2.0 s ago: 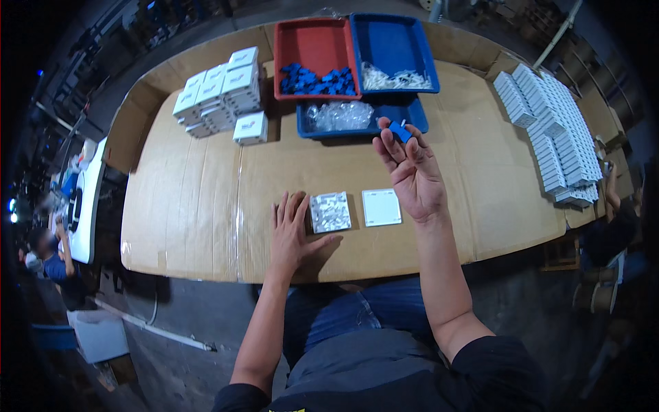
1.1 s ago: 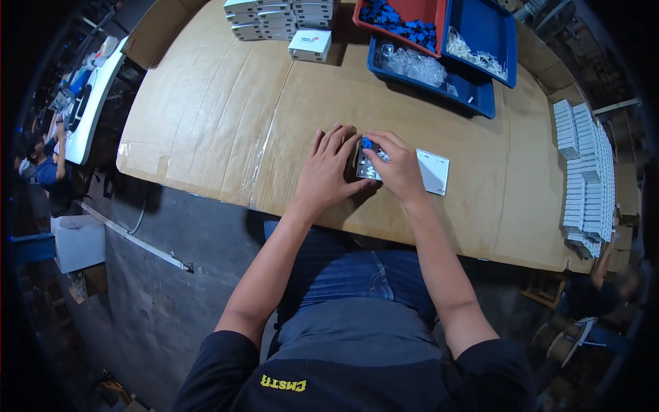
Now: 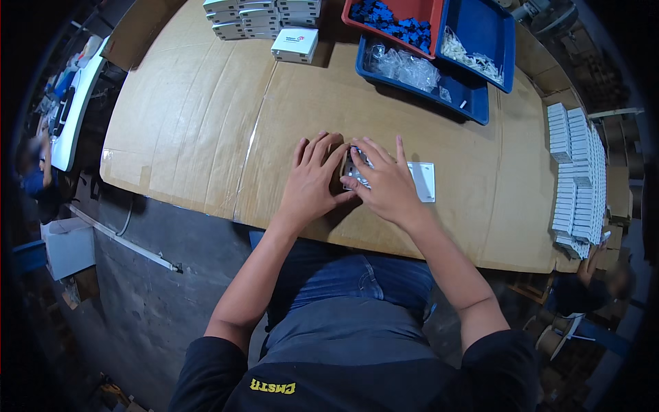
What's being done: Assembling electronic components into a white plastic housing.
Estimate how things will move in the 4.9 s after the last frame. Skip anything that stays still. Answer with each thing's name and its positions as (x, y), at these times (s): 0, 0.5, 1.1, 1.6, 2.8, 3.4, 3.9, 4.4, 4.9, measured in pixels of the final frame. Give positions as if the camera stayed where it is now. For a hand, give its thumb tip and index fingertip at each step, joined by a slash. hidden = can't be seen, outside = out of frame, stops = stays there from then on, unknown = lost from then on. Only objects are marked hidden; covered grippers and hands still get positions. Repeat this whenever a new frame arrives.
small blue connector: (354, 150) (354, 152) (354, 152) (357, 153) (393, 221) (392, 221) (386, 218) stops
white plastic housing base: (357, 170) (357, 170) (357, 170) (360, 168) (372, 203) (371, 206) (369, 206) (360, 206) (359, 209)
white square housing lid: (420, 182) (420, 182) (417, 183) (426, 184) (418, 189) (376, 196) (361, 194) (353, 199) (350, 203)
left hand: (354, 191)/(347, 144) (359, 195)/(345, 141) (384, 200)/(353, 150) (374, 195)/(343, 149) (347, 183)/(391, 186) (343, 186)/(383, 185) (340, 188)/(376, 184) stops
right hand: (348, 180)/(357, 152) (430, 201)/(436, 173) (424, 209)/(424, 178) (436, 189)/(435, 186) (440, 171)/(399, 151) (383, 199)/(363, 181) (369, 194)/(352, 188) (357, 202)/(344, 197) (354, 205)/(343, 199)

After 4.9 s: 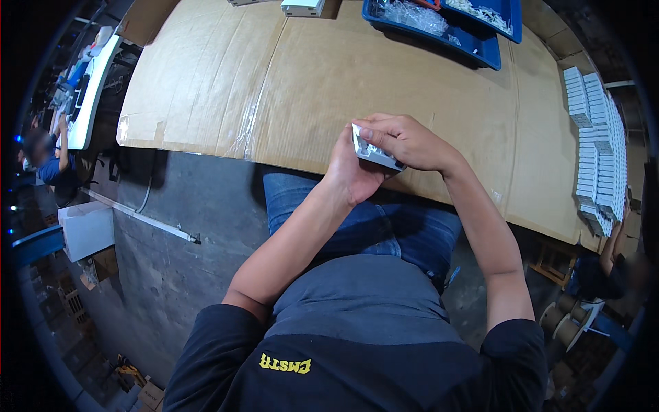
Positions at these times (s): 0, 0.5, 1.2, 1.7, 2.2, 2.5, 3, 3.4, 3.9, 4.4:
white plastic housing base: (374, 150) (378, 147) (377, 128) (403, 130) (409, 133) (411, 131) (409, 142) (409, 137) (405, 141) (404, 122)
white square housing lid: (360, 129) (364, 124) (385, 126) (409, 137) (410, 142) (410, 141) (408, 151) (407, 148) (411, 151) (410, 127)
left hand: (351, 124)/(385, 122) (357, 123)/(381, 123) (346, 98)/(382, 103) (412, 151)/(414, 116) (405, 148)/(398, 116) (402, 150)/(400, 121) (399, 155)/(401, 130) (393, 151)/(389, 126) (382, 136)/(410, 156) (405, 146)/(399, 119)
right hand: (364, 130)/(355, 133) (371, 122)/(358, 135) (381, 131)/(378, 97) (405, 156)/(396, 133) (414, 149)/(422, 117) (416, 155)/(421, 123) (411, 161)/(420, 134) (416, 156)/(422, 130) (435, 144)/(433, 117) (409, 141)/(437, 110)

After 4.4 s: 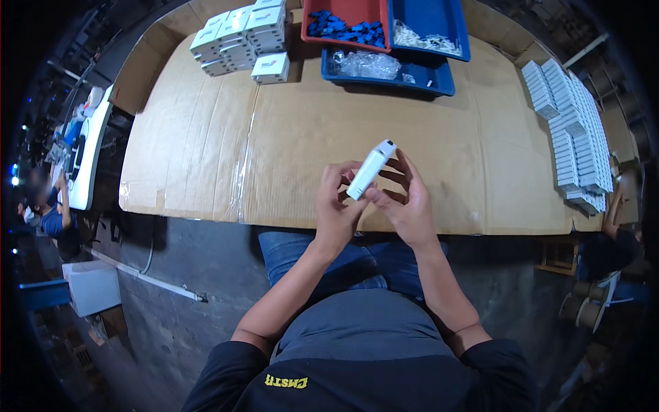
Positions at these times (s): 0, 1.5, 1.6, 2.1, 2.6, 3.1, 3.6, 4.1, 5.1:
white plastic housing base: (370, 170) (572, 182) (581, 165) (579, 135) (576, 134) hidden hidden hidden hidden
white square housing lid: (376, 173) (572, 184) (581, 166) (579, 137) (576, 136) hidden hidden hidden hidden
left hand: (375, 191)/(365, 168) (380, 199)/(383, 190) (378, 199)/(381, 191) (380, 201)/(385, 194) (378, 203)/(383, 194) (386, 201)/(388, 190) (368, 189)/(369, 181) (284, 175)/(281, 168) (300, 186)/(295, 179)
right hand: (375, 186)/(398, 152) (561, 167)/(577, 178) (569, 151)/(585, 165) (569, 128)/(587, 141) (564, 127)/(574, 136) (554, 134)/(556, 131) (451, 188)/(451, 181) (386, 88)/(386, 83) (283, 4)/(292, 5)

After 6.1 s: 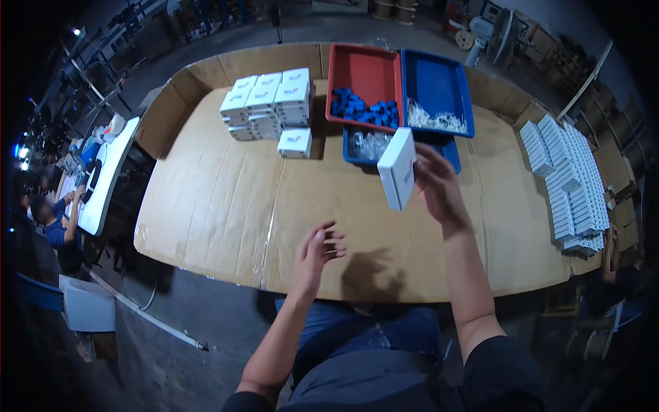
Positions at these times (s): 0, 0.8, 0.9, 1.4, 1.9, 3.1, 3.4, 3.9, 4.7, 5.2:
white housing with logo lid: (397, 168) (389, 246) (389, 246) (384, 243) (381, 246) (376, 245) (375, 247) (375, 249) (371, 265) (370, 267)
left hand: (318, 231)/(335, 226) (380, 233)/(396, 239) (379, 232)/(396, 239) (380, 233)/(393, 240) (375, 235)/(391, 244) (378, 243)/(365, 220) (377, 250)/(362, 222) (378, 258)/(362, 226) (384, 293)/(362, 236) (369, 283)/(362, 243)
right hand: (415, 164)/(406, 144) (381, 278)/(390, 221) (382, 278)/(389, 222) (382, 273)/(387, 224) (391, 265)/(386, 229) (379, 262)/(380, 237) (383, 262)/(379, 242) (387, 263)/(380, 244) (368, 267)/(367, 249) (376, 272)/(368, 254)

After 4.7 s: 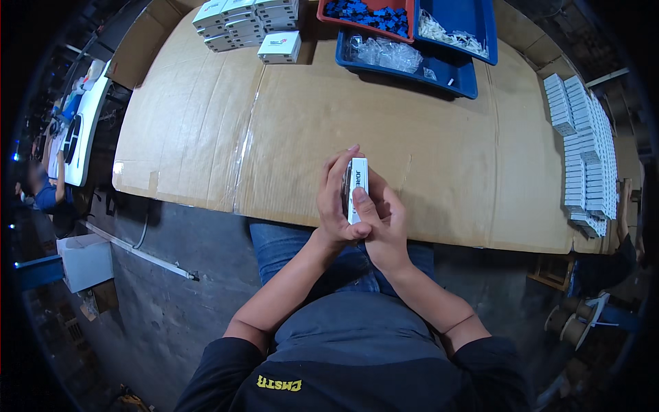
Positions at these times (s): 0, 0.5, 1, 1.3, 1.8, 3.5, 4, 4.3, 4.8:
white housing with logo lid: (358, 190) (358, 192) (357, 174) (352, 172) (377, 199) (346, 176) (350, 179) (344, 176) (350, 173)
left hand: (373, 228)/(351, 151) (356, 213)/(351, 161) (369, 208)/(342, 140) (327, 163)/(344, 138) (359, 183)/(392, 181) (337, 166)/(362, 173) (339, 168)/(362, 181) (338, 168)/(356, 164) (341, 177)/(342, 148)
right hand: (356, 192)/(357, 169) (366, 198)/(358, 175) (377, 185)/(366, 162) (362, 219)/(374, 171) (367, 240)/(385, 165) (362, 197)/(359, 169) (367, 194)/(363, 170) (366, 195)/(359, 169) (355, 200)/(357, 168)

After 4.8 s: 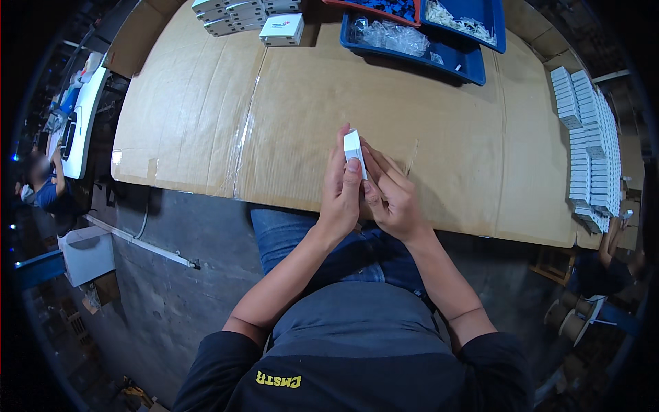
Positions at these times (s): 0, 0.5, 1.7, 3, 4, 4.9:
white housing with logo lid: (355, 157) (356, 159) (356, 175) (370, 193) (378, 177) (369, 171)
left hand: (347, 160)/(347, 131) (358, 170)/(344, 131) (357, 199)/(344, 141) (377, 237)/(362, 143) (390, 210)/(371, 140) (380, 204)/(359, 132)
right hand: (361, 184)/(363, 151) (368, 185)/(366, 151) (370, 183)/(349, 191) (388, 169)/(368, 172) (380, 171)/(377, 149) (388, 168)/(370, 149)

